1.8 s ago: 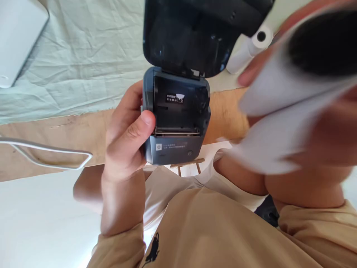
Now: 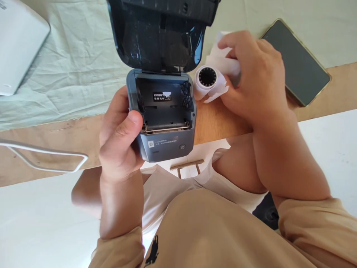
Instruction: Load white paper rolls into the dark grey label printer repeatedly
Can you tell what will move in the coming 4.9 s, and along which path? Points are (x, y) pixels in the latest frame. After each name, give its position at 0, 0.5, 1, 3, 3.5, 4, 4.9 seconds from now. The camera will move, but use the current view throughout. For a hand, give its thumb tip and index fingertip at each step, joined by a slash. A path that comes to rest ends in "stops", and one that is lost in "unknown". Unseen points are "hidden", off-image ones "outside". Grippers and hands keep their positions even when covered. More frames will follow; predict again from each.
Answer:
dark grey label printer: (162, 108) (166, 105) (168, 107) (163, 109) (164, 108) (171, 110) (166, 111)
white paper roll with narrow core: (226, 61) (248, 49) (247, 70) (167, 101) (163, 118) (177, 138) (174, 140)
left hand: (125, 105)/(149, 86) (136, 100)/(155, 85) (133, 99)/(156, 90) (137, 106)/(152, 102) (169, 142)/(141, 71) (172, 144)/(148, 73) (161, 119)/(156, 96)
right hand: (215, 83)/(214, 52) (241, 74)/(242, 54) (237, 85)/(235, 54) (193, 89)/(169, 102) unknown

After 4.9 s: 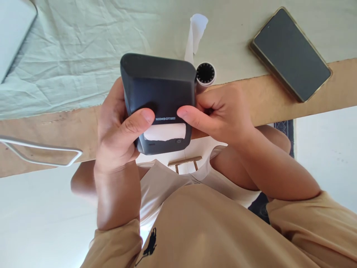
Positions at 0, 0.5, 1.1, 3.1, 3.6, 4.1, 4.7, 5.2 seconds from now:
white paper roll with narrow core: (165, 132) (165, 135) (165, 136) (162, 134) (161, 132) (163, 131) (170, 113) (176, 121)
left hand: (152, 110)/(149, 86) (148, 119)/(146, 80) (156, 121)/(151, 81) (129, 97)/(135, 100) (126, 94)/(129, 104) (109, 93)/(119, 101) (129, 96)/(159, 93) (134, 98)/(155, 102)
right hand: (170, 110)/(218, 121) (191, 100)/(209, 129) (169, 112)/(211, 124) (187, 101)/(209, 126) (182, 108)/(212, 121) (179, 120)/(215, 133) (193, 96)/(179, 103) (213, 83)/(192, 66)

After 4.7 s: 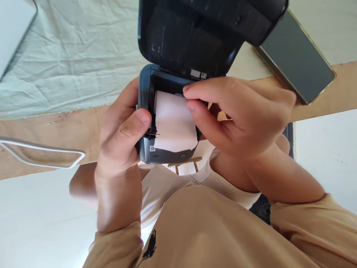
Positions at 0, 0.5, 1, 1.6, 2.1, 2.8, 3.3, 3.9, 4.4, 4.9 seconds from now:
dark grey label printer: (170, 106) (169, 106) (159, 97) (159, 100) (161, 99) (161, 99) (161, 101) (158, 101) (164, 101) (167, 105)
white paper roll with wide black core: (210, 79) (210, 79) (210, 79) (210, 79) (212, 95) (213, 94) (215, 92) (163, 103) (168, 110) (172, 133)
white paper roll with narrow core: (175, 115) (181, 124) (262, 52) (238, 58) stops
left hand: (135, 98)/(164, 95) (140, 101)/(160, 105) (122, 87)/(155, 77) unknown
right hand: (199, 99)/(185, 105) (221, 86)/(200, 68) (231, 66)/(241, 60) (227, 104)/(226, 69) (202, 104)/(201, 96) (208, 107)/(201, 87) (208, 104)/(198, 73) (179, 98)/(170, 107) (197, 111)/(196, 92) (216, 95)/(232, 62)

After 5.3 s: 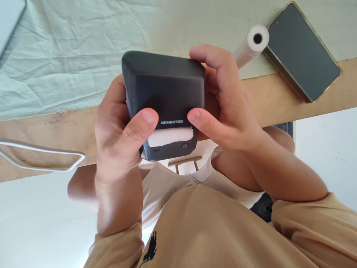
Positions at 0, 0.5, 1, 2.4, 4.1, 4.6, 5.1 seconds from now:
dark grey label printer: (164, 104) (165, 104) (165, 104) (164, 104) (160, 101) (165, 100) (173, 101)
white paper roll with wide black core: (171, 136) (170, 134) (170, 133) (170, 134) (164, 136) (166, 138) (178, 109)
left hand: (145, 103)/(155, 80) (149, 101)/(157, 80) (153, 102)/(158, 90) (149, 104)/(153, 82) (115, 87)/(126, 121) (94, 90)/(123, 94) (142, 90)/(170, 94)
right hand: (185, 116)/(183, 59) (183, 117)/(180, 63) (182, 114)/(180, 64) (181, 119)/(181, 64) (182, 122)/(180, 62) (190, 135)/(199, 69) (210, 93)/(211, 96)

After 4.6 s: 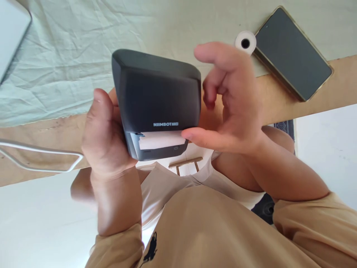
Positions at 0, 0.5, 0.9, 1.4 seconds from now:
dark grey label printer: (158, 104) (164, 105) (175, 113) (155, 102)
white paper roll with wide black core: (162, 140) (169, 112) (176, 124) hidden
left hand: (92, 96)/(119, 99) (133, 97)/(163, 99) (148, 111)/(167, 97) (113, 90)/(142, 81)
right hand: (181, 137)/(186, 75) (198, 97)/(201, 99) (186, 121)/(180, 111) unknown

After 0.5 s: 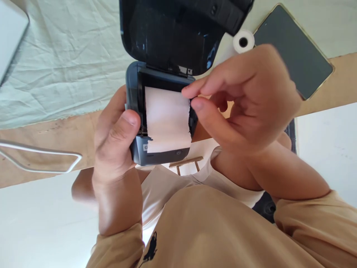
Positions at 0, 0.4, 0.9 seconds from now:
dark grey label printer: (162, 106) (173, 114) (152, 103)
white paper roll with wide black core: (167, 113) (175, 124) hidden
left hand: (129, 99)/(161, 99) (145, 113)/(165, 98) (110, 92)/(140, 82)
right hand: (196, 97)/(199, 100) (185, 121)/(178, 111) unknown

